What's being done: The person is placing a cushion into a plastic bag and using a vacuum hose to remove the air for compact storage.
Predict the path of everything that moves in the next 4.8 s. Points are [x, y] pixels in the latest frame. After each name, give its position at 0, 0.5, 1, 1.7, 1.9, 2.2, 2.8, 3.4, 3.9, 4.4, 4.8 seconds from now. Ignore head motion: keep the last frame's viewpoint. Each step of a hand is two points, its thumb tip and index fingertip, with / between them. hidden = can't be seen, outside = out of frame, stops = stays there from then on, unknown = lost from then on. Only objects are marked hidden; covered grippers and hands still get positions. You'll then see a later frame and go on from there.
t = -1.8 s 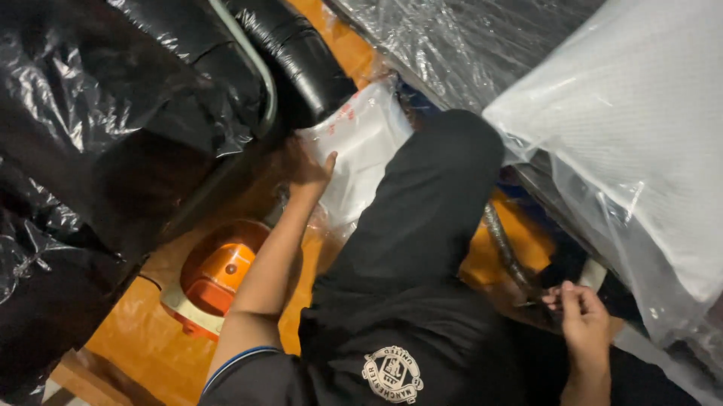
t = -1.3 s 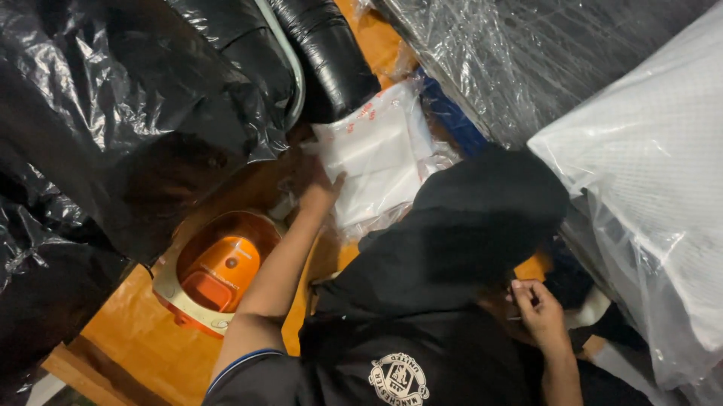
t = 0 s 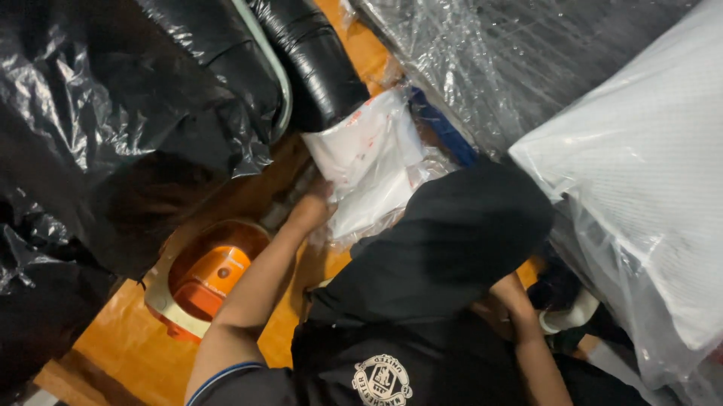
clear red-printed pack of folded plastic bags: [367, 164] [467, 213] [602, 18] outside outside outside outside outside outside outside outside
left hand: [338, 205]/[328, 187] [319, 210]/[314, 188] outside [400, 31]/[395, 48] [396, 31]/[387, 59] [432, 32]/[394, 20] [496, 81]/[495, 58] [518, 70]/[512, 68] [428, 8]/outside [429, 22]/[409, 4] [470, 46]/outside
right hand: [476, 266]/[477, 272] [480, 276]/[482, 286] [601, 204]/[607, 180] [474, 101]/[503, 76] [475, 110]/[483, 105] [486, 114]/[508, 92] [504, 84]/[498, 73] [514, 73]/[510, 53] [484, 77]/[494, 47] [490, 68]/[487, 87] [468, 86]/[462, 71]

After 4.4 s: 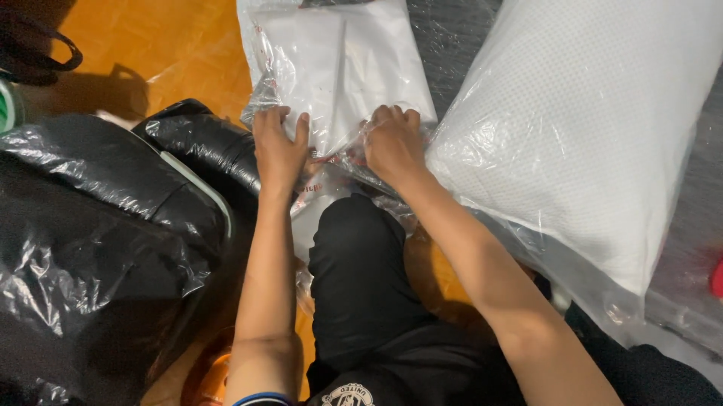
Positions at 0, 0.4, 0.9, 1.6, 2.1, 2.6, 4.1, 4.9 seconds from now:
clear red-printed pack of folded plastic bags: [340, 79] [344, 75] [335, 77] [338, 80] [341, 78] [342, 77] [326, 82] [319, 80]
left hand: [306, 118]/[288, 113] [348, 120]/[308, 101] [305, 101]/[288, 87] [300, 98]/[301, 97] [287, 94]/[275, 95] [299, 97]/[278, 89] [310, 86]/[301, 65] [308, 81]/[298, 62]
right hand: [364, 130]/[374, 142] [353, 149]/[350, 138] [346, 127]/[341, 92] [313, 118]/[319, 102] [314, 107]/[321, 100] [327, 92]/[341, 100] [384, 130]/[389, 123] [438, 154]/[439, 145]

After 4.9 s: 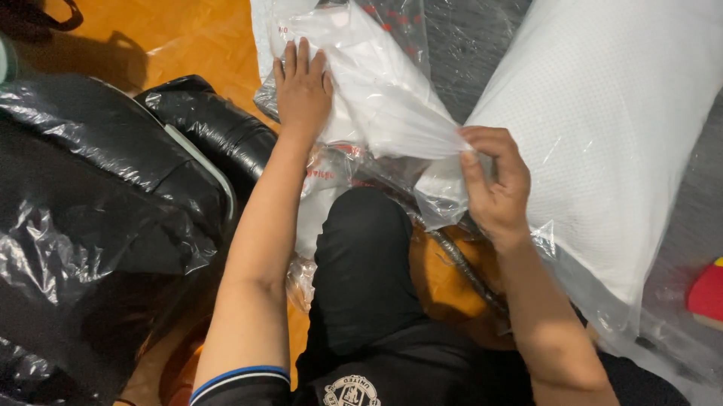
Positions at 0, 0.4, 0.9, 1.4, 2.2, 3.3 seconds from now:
large translucent plastic bag: [395, 107] [392, 119] [396, 128] [402, 144] [403, 149] [416, 185]
left hand: [328, 73]/[319, 53] [324, 70]/[313, 50] [380, 94]/[362, 62] [370, 82]/[359, 64] [374, 84]/[353, 49] [392, 143]/[382, 101]
right hand: [461, 154]/[464, 145] [389, 174]/[426, 117] [395, 184]/[384, 163] [425, 216]/[407, 213] [393, 221]/[399, 215] [409, 277]/[408, 263]

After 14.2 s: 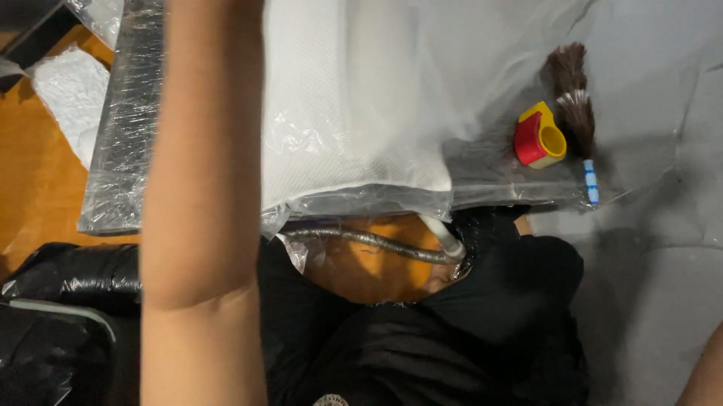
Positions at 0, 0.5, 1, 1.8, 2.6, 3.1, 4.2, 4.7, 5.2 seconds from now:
large translucent plastic bag: [441, 62] [551, 51] [443, 26] [334, 98] [328, 100] [307, 98] [345, 78] [334, 84] [333, 89]
left hand: [385, 26]/[383, 0] [255, 20]/outside [190, 22]/[175, 4] [208, 115]/[207, 93] [252, 91]/[261, 123] [230, 108]/[228, 116] [152, 87]/[155, 99] [150, 92]/[153, 108] [95, 85]/[75, 83]

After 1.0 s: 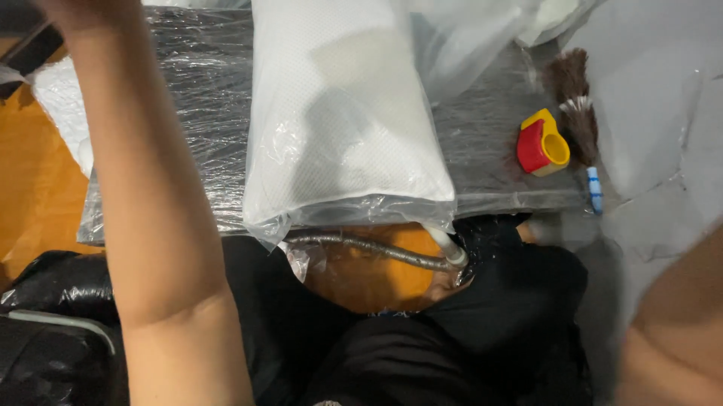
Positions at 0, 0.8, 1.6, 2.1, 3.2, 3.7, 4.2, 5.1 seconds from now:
large translucent plastic bag: [452, 39] [341, 107] [335, 109] [314, 107] [351, 88] [340, 94] [339, 98] [323, 83]
left hand: [201, 33]/[187, 16] [215, 123]/[215, 102] [261, 101]/[268, 132] [238, 117]/[236, 125] [161, 95]/[164, 107] [159, 101]/[162, 116] [106, 94]/[87, 92] [326, 135]/[328, 142]
right hand: [620, 138]/[651, 160] [405, 197]/[403, 190] [331, 217]/[325, 209] [419, 98]/[438, 103] [560, 120]/[557, 115] [581, 118]/[570, 117] [580, 103]/[570, 105] [464, 121]/[457, 127]

